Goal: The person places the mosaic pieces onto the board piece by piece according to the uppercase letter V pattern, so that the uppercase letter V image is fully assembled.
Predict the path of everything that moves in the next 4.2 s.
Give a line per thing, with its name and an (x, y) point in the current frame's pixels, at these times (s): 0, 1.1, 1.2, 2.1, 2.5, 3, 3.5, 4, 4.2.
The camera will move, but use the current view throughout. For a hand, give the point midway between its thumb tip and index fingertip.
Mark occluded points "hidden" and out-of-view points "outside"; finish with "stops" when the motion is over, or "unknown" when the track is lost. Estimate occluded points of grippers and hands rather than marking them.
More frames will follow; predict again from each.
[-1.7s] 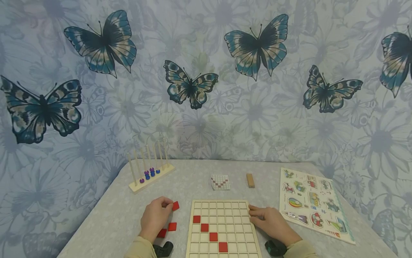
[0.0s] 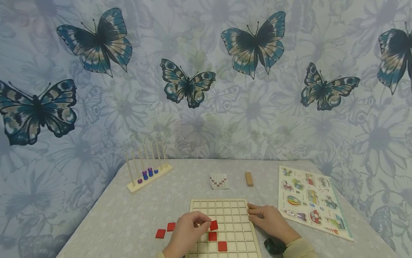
red square mosaic tile: (214, 225) (229, 234) stops
left hand: (206, 223) (221, 232) (221, 232) (225, 236) (225, 237) (198, 214) (165, 216) (165, 226) (164, 226)

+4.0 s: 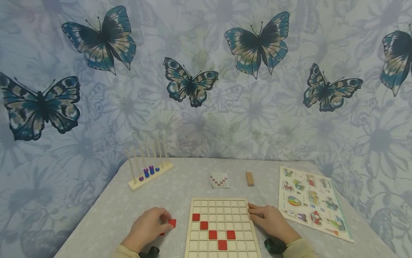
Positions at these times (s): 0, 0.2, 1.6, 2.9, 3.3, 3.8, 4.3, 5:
red square mosaic tile: (172, 224) (170, 221) (171, 220) (172, 219) (172, 219) (174, 217) (201, 221) (233, 221)
left hand: (167, 224) (165, 224) (165, 218) (166, 218) (166, 218) (168, 216) (195, 217) (227, 218)

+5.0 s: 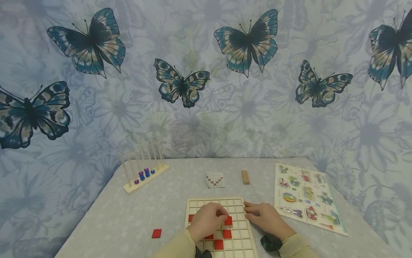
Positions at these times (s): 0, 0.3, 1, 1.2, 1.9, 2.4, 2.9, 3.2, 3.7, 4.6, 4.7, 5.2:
red square mosaic tile: (156, 234) (156, 234) (156, 234) (156, 234) (156, 234) (156, 234) (156, 232) (154, 227) (156, 227) (157, 227) (158, 227) (161, 223)
left hand: (223, 218) (228, 220) (229, 224) (229, 222) (154, 214) (152, 229) (153, 233) (151, 228) (151, 224) (152, 225) (152, 225) (156, 221)

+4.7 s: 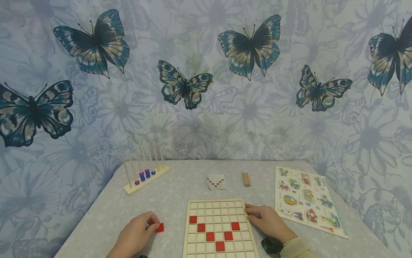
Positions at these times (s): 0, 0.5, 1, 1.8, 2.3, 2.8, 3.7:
red square mosaic tile: (160, 227) (163, 224) (168, 223) (203, 221) (230, 214) (241, 216) (242, 217)
left hand: (154, 226) (157, 222) (162, 221) (197, 219) (224, 212) (235, 212) (234, 207)

